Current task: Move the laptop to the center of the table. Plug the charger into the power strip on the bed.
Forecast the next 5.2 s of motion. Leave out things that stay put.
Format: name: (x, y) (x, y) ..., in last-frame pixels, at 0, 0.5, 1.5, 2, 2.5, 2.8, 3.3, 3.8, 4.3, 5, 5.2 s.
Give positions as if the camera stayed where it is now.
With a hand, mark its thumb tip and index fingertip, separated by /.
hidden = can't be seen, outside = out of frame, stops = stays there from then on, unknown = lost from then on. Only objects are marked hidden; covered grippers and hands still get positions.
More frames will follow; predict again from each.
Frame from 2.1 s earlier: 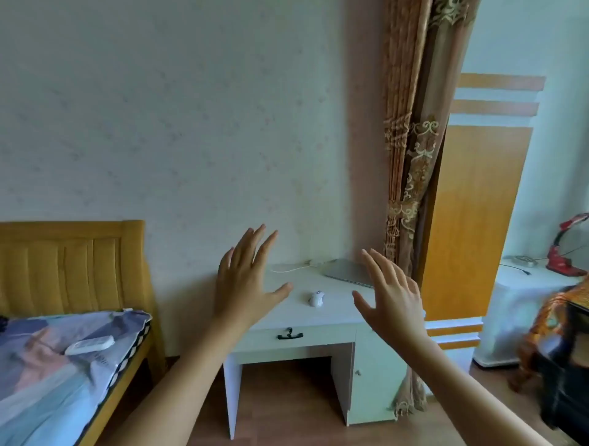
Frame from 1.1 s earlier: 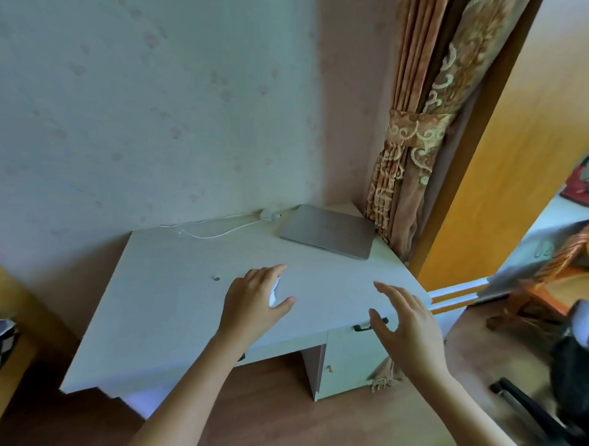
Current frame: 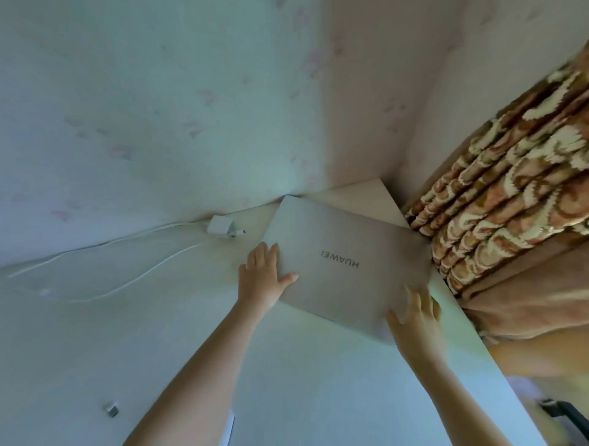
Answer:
silver Huawei laptop: (342, 264) (344, 268) (301, 295) (229, 338) (127, 400) outside outside outside (146, 445) stops
left hand: (296, 272)/(273, 242) (300, 265)/(273, 231) (208, 322)/(189, 279) (94, 414)/(73, 362) outside outside outside outside outside (151, 264)/(148, 230) (184, 238)/(197, 213)
right hand: (390, 313)/(406, 287) (391, 299)/(400, 280) (376, 303)/(382, 270) (301, 359)/(297, 310) outside/(122, 416) outside outside outside outside/(104, 428) (190, 268)/(204, 250) (217, 252)/(233, 230)

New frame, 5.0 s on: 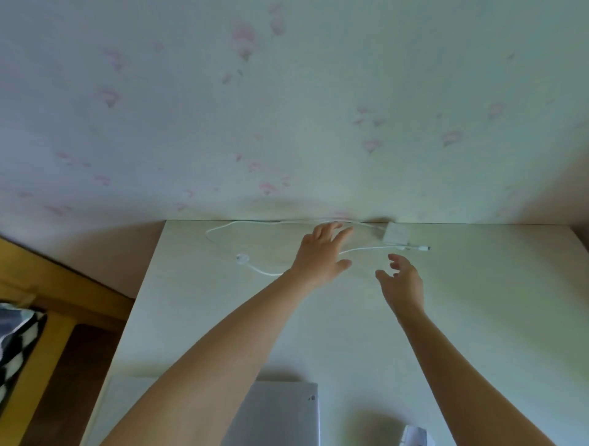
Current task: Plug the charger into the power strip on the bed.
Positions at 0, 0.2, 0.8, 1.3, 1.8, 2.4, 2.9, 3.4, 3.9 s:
white charger adapter: (396, 234) (396, 234) (375, 243) (320, 260) (198, 276) outside outside outside outside
white charging cable: (258, 270) (258, 270) (241, 282) (275, 310) (156, 355) outside outside outside outside
left hand: (349, 259)/(349, 224) (372, 240)/(390, 217) (372, 245)/(372, 226) (313, 269)/(314, 241) (204, 296)/(189, 267) outside outside outside outside
right hand: (379, 272)/(388, 256) (398, 262)/(413, 242) (404, 262)/(411, 247) (367, 278)/(369, 268) (269, 307)/(266, 297) outside outside outside outside

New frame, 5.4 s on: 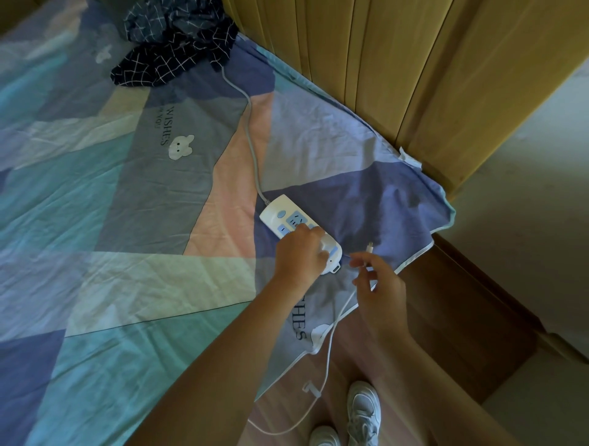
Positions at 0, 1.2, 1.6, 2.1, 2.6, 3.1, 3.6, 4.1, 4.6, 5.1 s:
white charger adapter: (322, 253) (328, 238) (322, 252) (327, 245) (305, 238) (304, 242) (291, 245) (278, 253) (275, 262) (289, 270)
white charging cable: (308, 409) (334, 404) (334, 395) (361, 378) (334, 413) (274, 366) (260, 373) (248, 375) (247, 381) (247, 394)
white power strip: (299, 230) (299, 230) (299, 230) (299, 230) (299, 230) (288, 238) (284, 241) (282, 241) stops
left hand: (326, 246)/(322, 229) (325, 246)/(327, 215) (330, 240)/(329, 224) (333, 239)/(330, 231) (311, 250)/(306, 226) (312, 256)/(311, 233) (295, 255)/(297, 236) (284, 258)/(292, 244) (279, 274)/(287, 251) (288, 271)/(291, 250)
right hand: (362, 268)/(351, 256) (399, 284)/(389, 272) (387, 274)/(378, 262) (375, 265)/(366, 256) (367, 278)/(360, 271) (323, 278)/(309, 257) (326, 282)/(319, 268) (324, 281)/(316, 269) (323, 287)/(312, 269) (320, 286)/(310, 272)

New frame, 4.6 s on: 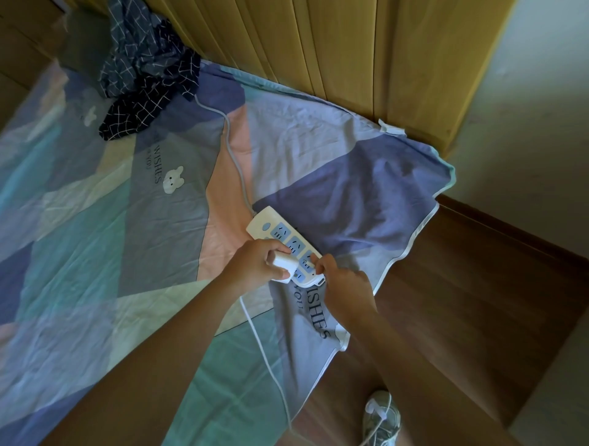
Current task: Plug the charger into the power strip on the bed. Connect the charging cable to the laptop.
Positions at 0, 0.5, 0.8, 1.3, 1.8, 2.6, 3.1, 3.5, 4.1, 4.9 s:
white charger adapter: (283, 267) (300, 271) (304, 273) (315, 261) (298, 271) (298, 271) (298, 271) (298, 271) hidden hidden
white charging cable: (280, 391) (279, 407) (276, 418) outside hidden hidden hidden hidden hidden hidden
left hand: (288, 276)/(291, 252) (297, 272)/(296, 250) (298, 275)/(295, 256) (317, 259)/(312, 247) (515, 258)/(510, 260) unknown
right hand: (335, 279)/(321, 264) (332, 279)/(319, 267) (334, 280)/(322, 263) (337, 274)/(331, 261) (499, 295)/(512, 270) unknown

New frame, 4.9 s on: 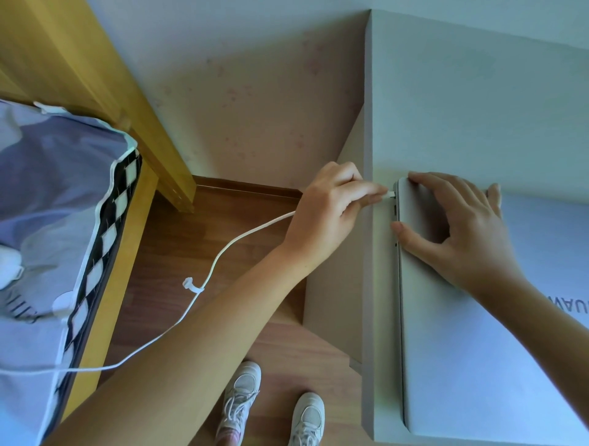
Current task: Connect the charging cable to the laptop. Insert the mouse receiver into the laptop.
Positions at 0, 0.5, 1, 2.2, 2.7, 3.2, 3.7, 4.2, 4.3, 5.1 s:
silver Huawei laptop: (525, 326) (525, 326) (525, 326) (529, 309) (579, 299) (509, 292) (497, 298) stops
white charging cable: (198, 292) (202, 280) (222, 241) (313, 205) stops
left hand: (360, 188)/(375, 183) (375, 185)/(383, 184) (382, 190)/(382, 183) outside outside outside outside outside outside outside
right hand: (396, 222)/(411, 177) (394, 223)/(408, 177) (393, 220)/(409, 176) outside unknown

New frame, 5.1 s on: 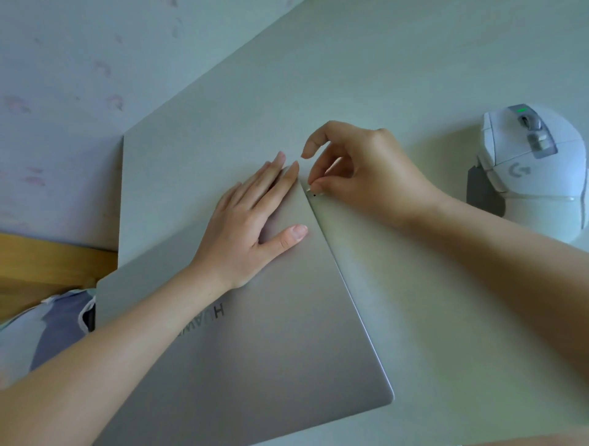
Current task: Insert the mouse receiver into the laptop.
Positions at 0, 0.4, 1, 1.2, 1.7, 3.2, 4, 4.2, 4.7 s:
small USB mouse receiver: (312, 192) (329, 213) (329, 213) (357, 239) (314, 190) (311, 196) (310, 201) (308, 206) hidden
white wireless mouse: (532, 173) (532, 173) (532, 173) (532, 173) (532, 173) (532, 173) (532, 173) (532, 173) (478, 163)
left hand: (301, 222)/(292, 162) (302, 222)/(293, 162) (305, 234)/(297, 171) (304, 235)/(296, 173) (302, 232)/(295, 173) (304, 237)/(298, 192) (301, 237)/(301, 199) (297, 233)/(301, 199) (293, 224)/(300, 195)
right hand: (321, 185)/(307, 158) (319, 182)/(314, 166) (368, 302)/(351, 257) (351, 255)/(347, 242) (316, 187)/(312, 171) (324, 197)/(298, 173) (319, 200)/(303, 179) (345, 206)/(326, 170) (458, 163)/(468, 114)

